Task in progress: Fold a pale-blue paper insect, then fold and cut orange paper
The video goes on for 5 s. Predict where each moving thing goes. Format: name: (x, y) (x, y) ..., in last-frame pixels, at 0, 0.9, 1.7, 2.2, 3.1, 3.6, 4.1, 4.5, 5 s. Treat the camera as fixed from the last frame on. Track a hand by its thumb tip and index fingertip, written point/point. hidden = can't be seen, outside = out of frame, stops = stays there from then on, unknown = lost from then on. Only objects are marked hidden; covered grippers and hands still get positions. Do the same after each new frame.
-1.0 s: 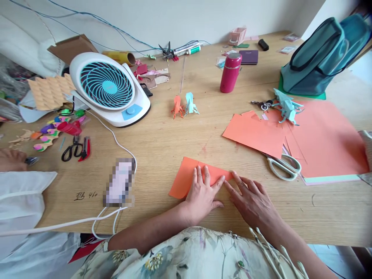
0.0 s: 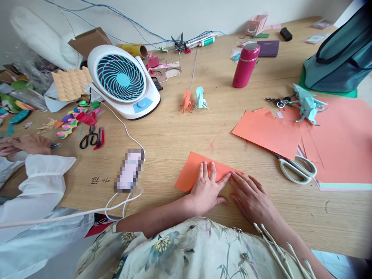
left hand: (227, 202)/(231, 172) (224, 203)/(227, 172) (222, 203)/(225, 173) (219, 182)/(220, 172) (210, 175)/(215, 173) (209, 173)/(215, 174) (209, 174)/(214, 174) (208, 171)/(216, 174) (210, 181)/(218, 172)
right hand: (233, 192)/(230, 185) (231, 194)/(225, 180) (228, 195)/(222, 178) (229, 196)/(222, 181) (225, 197)/(225, 177) (221, 202)/(217, 182) (198, 218)/(195, 191) (195, 218)/(183, 210) (233, 197)/(236, 176)

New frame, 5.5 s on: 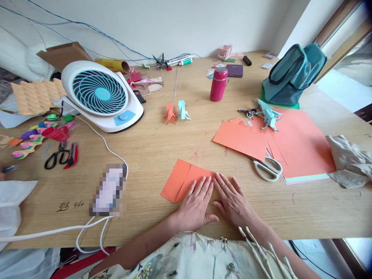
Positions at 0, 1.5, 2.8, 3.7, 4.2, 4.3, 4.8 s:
folded orange paper sheet: (186, 181) (191, 171) (190, 171) (190, 170) (193, 169) (193, 169) (193, 161)
left hand: (220, 219)/(214, 184) (185, 215)/(182, 188) (180, 205)/(179, 185) (181, 204)/(185, 187) (187, 187)/(189, 177) (187, 185)/(190, 177) (185, 174)/(188, 172)
right hand: (215, 199)/(214, 178) (201, 195)/(201, 174) (195, 186)/(191, 178) (201, 193)/(193, 182) (210, 185)/(206, 174) (211, 183)/(206, 173) (214, 173)/(209, 168)

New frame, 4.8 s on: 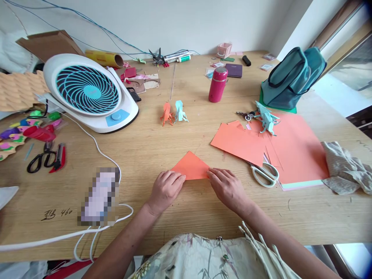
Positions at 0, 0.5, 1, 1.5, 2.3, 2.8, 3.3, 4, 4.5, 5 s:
folded orange paper sheet: (191, 167) (191, 162) (192, 166) (195, 165) (187, 164) (183, 168) (196, 159) (203, 166) (206, 171) (207, 172)
left hand: (182, 180)/(185, 178) (194, 173)/(195, 172) (193, 180)/(195, 176) (180, 178)/(184, 175) (163, 170)/(158, 161) (172, 165)/(161, 154) (181, 154)/(171, 141) (191, 163)/(189, 162) (192, 164)/(189, 167) (191, 164)/(188, 169)
right hand: (212, 179)/(207, 174) (207, 175)/(202, 172) (208, 178)/(202, 176) (224, 174)/(217, 170) (216, 185)/(209, 180) (209, 196)/(197, 191) (215, 169)/(209, 160) (213, 166)/(211, 168) stops

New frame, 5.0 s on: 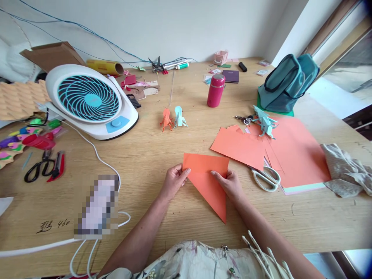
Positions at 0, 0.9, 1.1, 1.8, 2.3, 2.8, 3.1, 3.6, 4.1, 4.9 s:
folded orange paper sheet: (209, 177) (204, 174) (205, 172) (202, 195) (202, 193) (201, 183) (202, 182) (202, 181) (205, 180) (207, 186)
left hand: (191, 169)/(189, 174) (189, 169)/(186, 171) (189, 168)/(186, 169) (181, 201)/(194, 197) (182, 209)/(190, 199) (184, 187)/(181, 193) (186, 186)/(183, 190) (185, 186)/(190, 180) (193, 204)/(202, 192) (192, 203)/(201, 190)
right hand: (211, 171)/(210, 171) (214, 173)/(209, 171) (216, 170)/(211, 169) (224, 203)/(210, 193) (222, 207)/(210, 196) (214, 187)/(222, 195) (215, 184)/(213, 176) (215, 186)/(211, 182) (220, 187)/(216, 177) (219, 194)/(216, 184)

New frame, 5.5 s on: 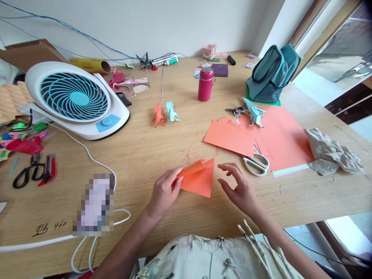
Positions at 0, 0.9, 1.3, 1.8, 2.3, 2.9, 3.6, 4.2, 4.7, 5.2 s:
folded orange paper sheet: (199, 178) (204, 181) (202, 182) (200, 182) (199, 183) (203, 183) (206, 185) (204, 181) (188, 166) (190, 168)
left hand: (181, 177)/(186, 168) (195, 193)/(196, 178) (190, 193)/(194, 178) (190, 193)/(196, 180) (189, 194)/(195, 182) (192, 188)/(196, 179) (194, 185)/(200, 178) (191, 178)/(194, 174) (172, 162)/(172, 158) (172, 167)/(173, 163)
right hand: (221, 179)/(218, 168) (212, 177)/(215, 179) (209, 177)/(212, 183) (208, 175)/(210, 177) (209, 174)/(208, 170) (209, 172)/(212, 174) (211, 174)/(211, 174) (213, 168)/(210, 163) (215, 176)/(212, 179) (210, 175)/(208, 183)

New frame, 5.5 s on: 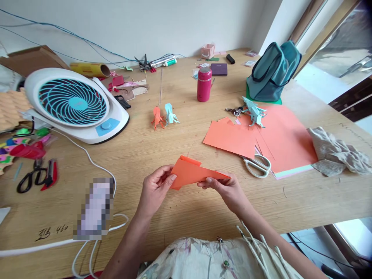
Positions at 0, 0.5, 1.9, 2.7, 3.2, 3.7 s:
folded orange paper sheet: (192, 173) (195, 174) (196, 195) (191, 184) (193, 182) (194, 182)
left hand: (176, 175)/(177, 169) (182, 177)/(185, 171) (192, 216)/(195, 212) (187, 200)/(190, 199) stops
right hand: (206, 180)/(201, 182) (213, 175)/(212, 163) (212, 219)/(198, 218) (205, 200)/(196, 200) (203, 197)/(198, 198) (204, 197)/(198, 198)

